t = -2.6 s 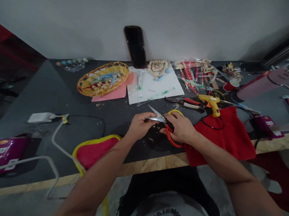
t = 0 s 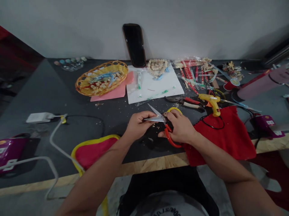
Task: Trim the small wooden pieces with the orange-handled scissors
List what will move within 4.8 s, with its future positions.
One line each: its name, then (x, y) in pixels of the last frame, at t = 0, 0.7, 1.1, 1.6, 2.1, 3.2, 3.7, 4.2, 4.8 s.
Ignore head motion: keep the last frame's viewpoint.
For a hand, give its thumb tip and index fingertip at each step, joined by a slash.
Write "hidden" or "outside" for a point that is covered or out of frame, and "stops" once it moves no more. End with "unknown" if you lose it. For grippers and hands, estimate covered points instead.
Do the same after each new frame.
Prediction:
orange-handled scissors: (166, 121) (166, 121) (165, 120) (165, 121) (166, 120) (166, 122) (169, 115) (171, 111) (172, 112)
left hand: (157, 120)/(157, 121) (156, 119)/(157, 123) (156, 119)/(157, 121) (156, 119)/(157, 120) (157, 118)/(157, 118) (158, 119)/(158, 123) (159, 119)/(160, 119) (150, 115)/(155, 112) (84, 112)/(89, 114)
right hand: (159, 133)/(162, 115) (160, 130)/(162, 116) (159, 131)/(162, 114) (160, 129)/(162, 115) (160, 129)/(163, 115) (161, 127)/(163, 117) (165, 119)/(167, 109) (167, 116)/(169, 107) (167, 116)/(169, 109)

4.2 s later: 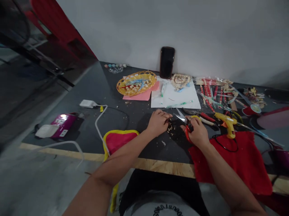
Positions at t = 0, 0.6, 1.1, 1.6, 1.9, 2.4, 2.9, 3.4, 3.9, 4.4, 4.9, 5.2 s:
orange-handled scissors: (186, 122) (190, 125) (196, 126) (198, 126) (200, 126) (195, 126) (188, 127) (182, 126) (180, 127) (186, 119) stops
small wooden piece: hidden hidden hidden hidden (171, 116) (173, 115) (173, 120) (176, 122) (175, 120) (167, 115) (168, 113) (170, 115)
left hand: (167, 121)/(172, 119) (119, 107)/(121, 108) (137, 108)/(138, 108) (164, 121)/(166, 121) (168, 116)/(170, 117) (174, 118)/(172, 117) (172, 123)/(173, 122) (178, 125)/(175, 122) (174, 121)/(173, 121) (165, 116)/(166, 116) (168, 115)/(167, 114) (171, 116)/(169, 115)
right hand: (183, 125)/(185, 118) (183, 126)/(185, 119) (184, 125)/(186, 117) (184, 125)/(186, 118) (185, 124)/(187, 116) (181, 128)/(185, 117) (178, 132)/(180, 123) (179, 134)/(181, 125) (179, 133)/(182, 122) (186, 128)/(188, 116) (185, 130)/(185, 122) (179, 128)/(176, 125)

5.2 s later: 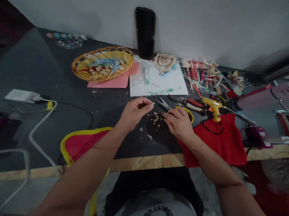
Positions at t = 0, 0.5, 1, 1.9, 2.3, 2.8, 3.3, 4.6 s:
small wooden piece: (154, 104) (161, 111) (164, 122) (163, 126) (164, 125) (163, 125) (163, 125) (163, 121)
left hand: (155, 106)/(152, 105) (162, 113)/(160, 114) (167, 122)/(163, 125) (165, 127)/(161, 131) (166, 124)/(161, 130) (165, 128)/(162, 130) (166, 126)/(161, 130) (163, 123)/(162, 124)
right hand: (165, 118)/(162, 115) (166, 117)/(166, 117) (166, 121)/(166, 122) (165, 125)/(162, 125) (167, 124)/(164, 125) (166, 124)/(164, 124) (166, 124)/(163, 125) (167, 122)/(165, 123)

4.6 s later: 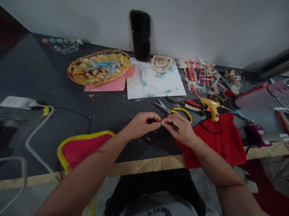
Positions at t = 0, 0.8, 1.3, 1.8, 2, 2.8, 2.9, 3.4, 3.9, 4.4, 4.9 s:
orange-handled scissors: (172, 112) (171, 112) (169, 114) (167, 116) (164, 118) (164, 118) (164, 118) (166, 115) (165, 117) (170, 112) (165, 117)
small wooden piece: (162, 123) (153, 109) (153, 108) (150, 105) (152, 108) (152, 112) (152, 112) (154, 109) (153, 112) (145, 102) (153, 111)
left hand: (161, 125)/(160, 125) (154, 111)/(153, 112) (154, 110)/(153, 110) (152, 109)/(151, 107) (153, 112)/(153, 110) (155, 113)/(153, 113) (155, 113)/(153, 113) (150, 108)/(151, 105) (150, 110)/(152, 111) (145, 103)/(143, 101) (154, 112)/(151, 109)
right hand: (165, 124)/(163, 125) (175, 117)/(175, 112) (174, 120)/(173, 111) (162, 133)/(166, 107) (160, 134)/(163, 110) (160, 131)/(162, 112) (160, 131)/(162, 113) (168, 122)/(166, 108) (167, 124)/(164, 112) (165, 122)/(170, 105) (160, 128)/(163, 110)

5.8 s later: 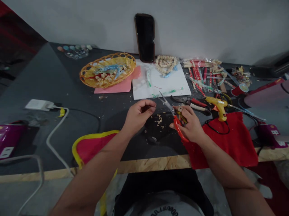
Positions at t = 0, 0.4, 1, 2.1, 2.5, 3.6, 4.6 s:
left hand: (155, 109)/(156, 106) (147, 114)/(154, 115) (148, 117)/(154, 117) (160, 109)/(158, 110) (159, 109)/(159, 111) (161, 110)/(161, 113) (158, 111)/(160, 111)
right hand: (170, 124)/(172, 108) (170, 124)/(173, 108) (169, 125)/(172, 109) (168, 131)/(168, 113) (168, 131)/(168, 113) (168, 129)/(169, 111) (167, 130)/(169, 110)

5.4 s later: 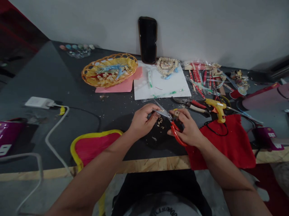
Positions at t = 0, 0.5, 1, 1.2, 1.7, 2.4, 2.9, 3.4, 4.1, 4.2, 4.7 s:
right hand: (168, 132)/(169, 112) (167, 131)/(169, 112) (169, 126)/(172, 110) (169, 126)/(171, 110) (168, 128)/(169, 110) (168, 129)/(169, 112) stops

